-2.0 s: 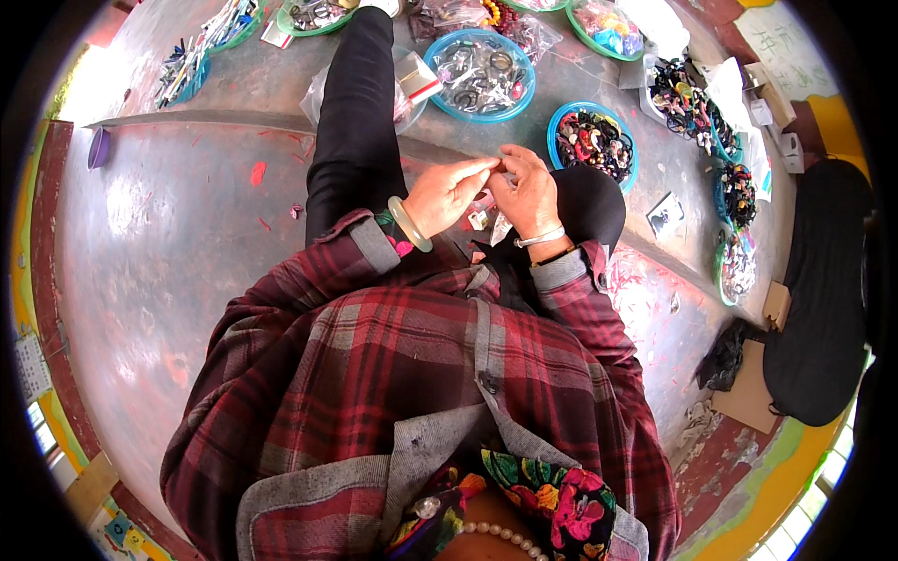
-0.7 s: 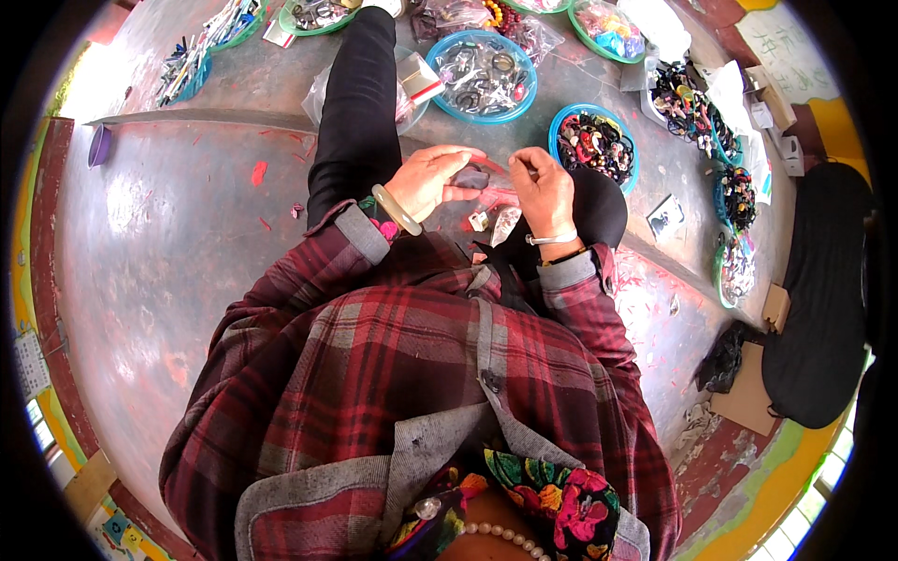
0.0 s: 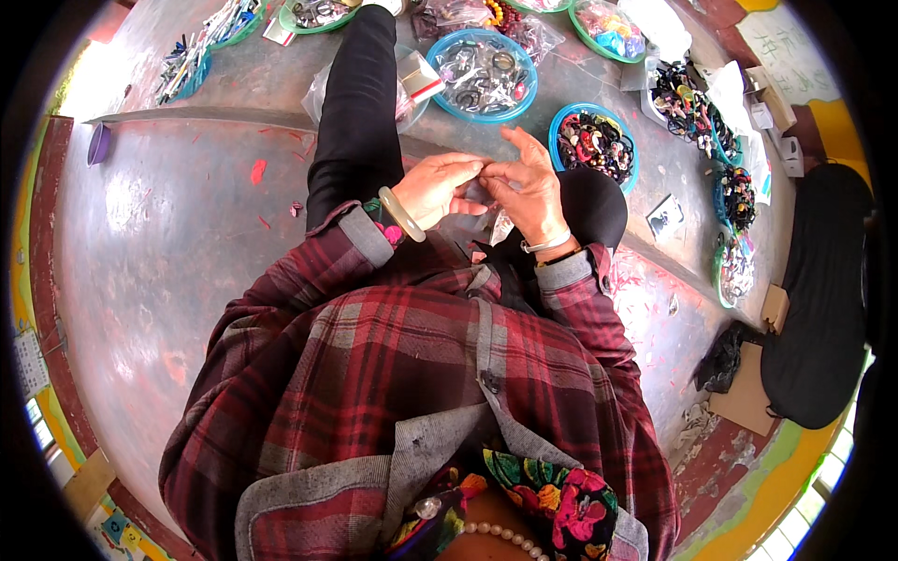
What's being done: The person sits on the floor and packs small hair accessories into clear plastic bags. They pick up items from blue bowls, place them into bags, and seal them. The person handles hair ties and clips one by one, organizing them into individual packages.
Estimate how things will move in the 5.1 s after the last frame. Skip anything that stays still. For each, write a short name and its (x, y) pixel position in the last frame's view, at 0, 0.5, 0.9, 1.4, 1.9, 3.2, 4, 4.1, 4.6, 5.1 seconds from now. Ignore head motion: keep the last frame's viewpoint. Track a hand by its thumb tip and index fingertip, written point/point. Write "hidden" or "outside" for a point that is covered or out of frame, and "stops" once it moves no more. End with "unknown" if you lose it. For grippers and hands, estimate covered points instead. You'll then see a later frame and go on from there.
small clear plastic bag with dark hair accessory: (476, 191) (472, 187) (475, 192) (480, 193) (481, 197) (474, 189) (485, 175) (486, 176) (488, 184) (483, 195)
left hand: (474, 162)/(493, 166) (468, 158)/(489, 161) (468, 158)/(487, 160) (474, 168)/(486, 165) (467, 160)/(481, 160) (466, 157)/(477, 159) (468, 147)/(488, 151) (469, 148)/(487, 151) (485, 171)/(492, 167) (476, 182)/(483, 177)
right hand: (489, 182)/(485, 169) (485, 192)/(478, 181) (486, 186)/(481, 183) (494, 179)/(493, 173) (491, 174)/(490, 170) (487, 174)/(489, 165) (511, 161)/(505, 166) (517, 157)/(515, 158) (500, 171)/(499, 161) (494, 180)/(495, 175)

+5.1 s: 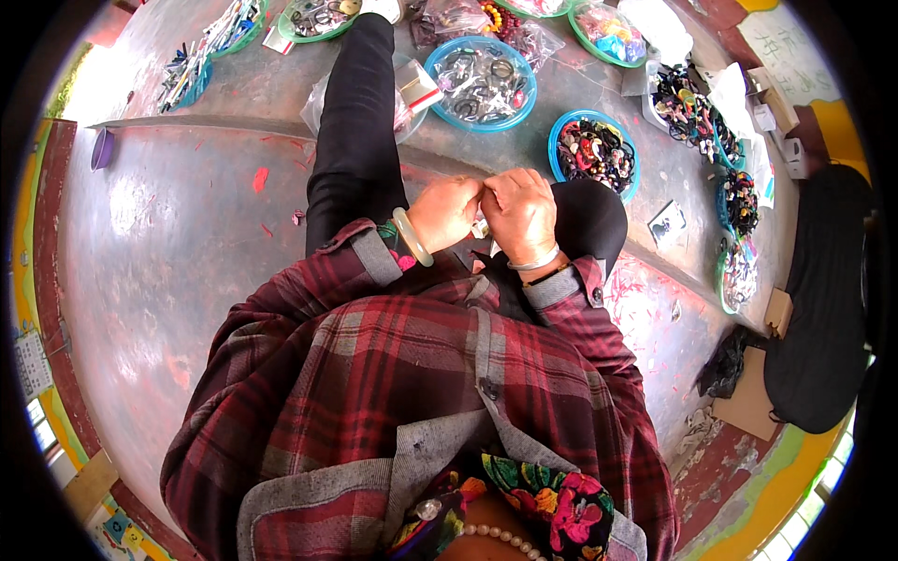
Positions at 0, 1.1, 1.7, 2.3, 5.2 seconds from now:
small clear plastic bag with dark hair accessory: (480, 208) (477, 211) (483, 202) (480, 207) (459, 204)
left hand: (473, 194)/(481, 189) (472, 200)/(481, 195) (474, 188)/(480, 183) (476, 191)/(481, 182) (452, 170)/(471, 173)
right hand: (491, 193)/(492, 187) (489, 195)/(491, 193) (498, 183)/(497, 179) (490, 187)/(491, 180) (631, 300)/(631, 297)

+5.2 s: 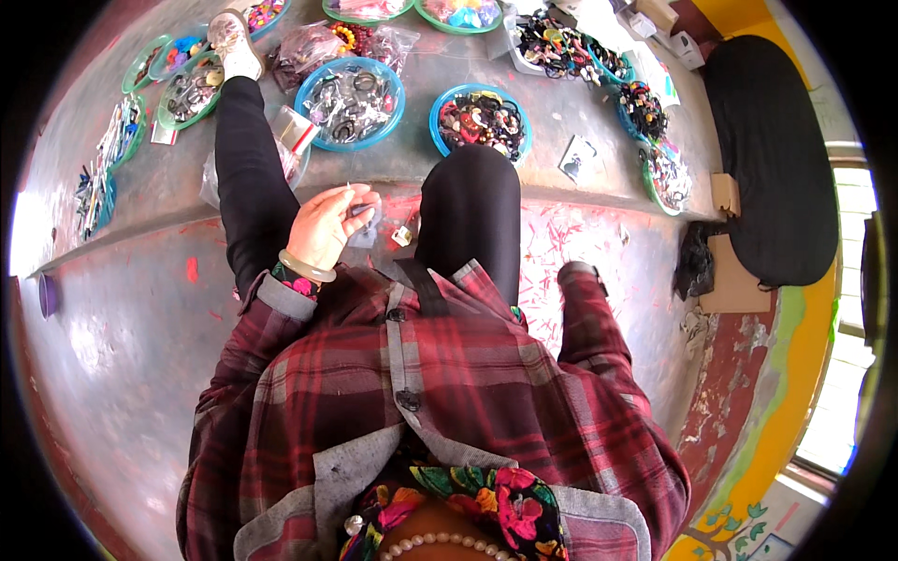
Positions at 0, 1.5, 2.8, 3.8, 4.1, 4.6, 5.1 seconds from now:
small clear plastic bag with dark hair accessory: (362, 222) (389, 223) (398, 232) (395, 233) (391, 222) (395, 232) (396, 233)
left hand: (344, 194)/(363, 189) (359, 188)/(378, 179) (363, 197)/(380, 193) (368, 194)/(382, 194) (367, 190)/(380, 191) (374, 194)/(387, 194) (382, 207)/(387, 204)
right hand: (571, 243)/(571, 241) (399, 202)/(394, 194) (408, 198)/(403, 190) (408, 204)/(398, 202) (410, 182)/(401, 184) (401, 203)/(402, 203) (400, 203)/(398, 206)

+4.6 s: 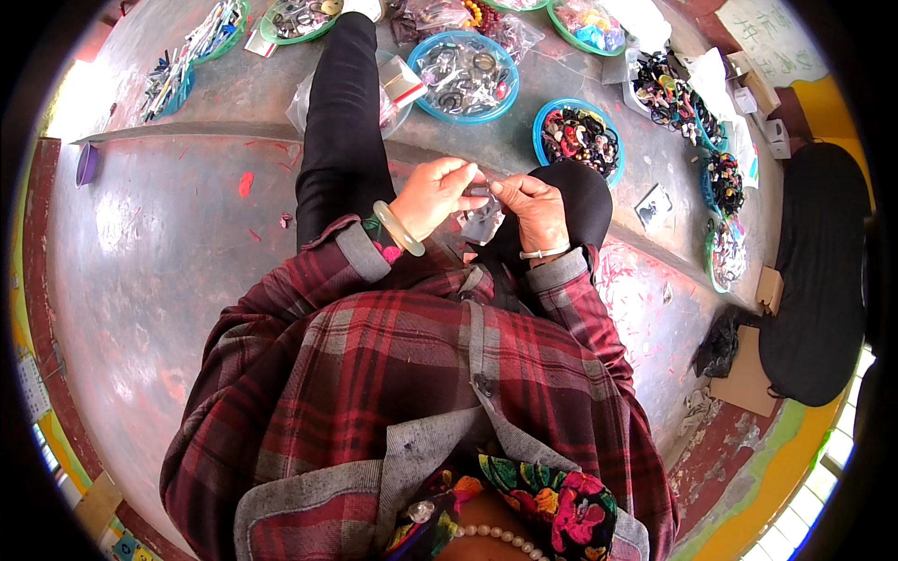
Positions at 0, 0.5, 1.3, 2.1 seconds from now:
small clear plastic bag with dark hair accessory: (480, 215) (480, 216) (487, 206) (466, 109)
left hand: (472, 171)/(484, 175) (475, 187)/(480, 185) (475, 172)/(478, 180) (442, 86)/(446, 89)
right hand: (495, 189)/(496, 190) (494, 189)/(491, 191) (508, 183)/(506, 187) (526, 169)/(514, 161)

